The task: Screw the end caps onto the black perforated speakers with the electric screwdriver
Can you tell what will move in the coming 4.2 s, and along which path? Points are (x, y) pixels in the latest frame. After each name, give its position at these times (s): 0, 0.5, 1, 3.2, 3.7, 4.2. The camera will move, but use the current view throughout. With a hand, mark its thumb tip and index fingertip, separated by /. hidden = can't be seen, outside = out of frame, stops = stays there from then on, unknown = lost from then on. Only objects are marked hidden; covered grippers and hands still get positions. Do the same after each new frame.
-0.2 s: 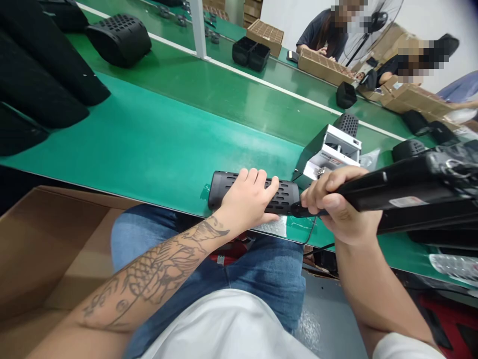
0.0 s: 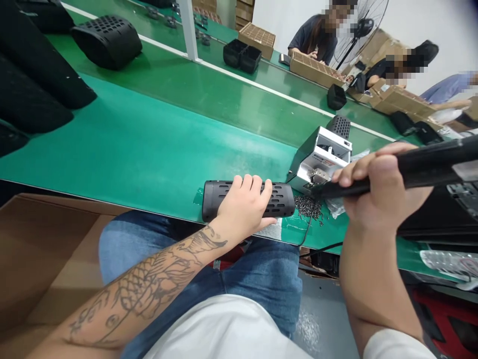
black perforated speaker: (249, 199) (249, 200) (248, 200) (234, 206) (237, 206) (239, 206)
black electric screwdriver: (407, 171) (398, 161) (337, 184) (257, 181) (249, 185) (216, 211)
left hand: (272, 218)/(266, 182) (251, 221)/(259, 184) (251, 221)/(260, 183) (244, 195)/(236, 203) unknown
right hand: (372, 155)/(371, 158) (358, 149)/(366, 159) (280, 187)/(293, 180) (195, 199)/(221, 187) (178, 211)/(208, 208) (175, 232)/(209, 215)

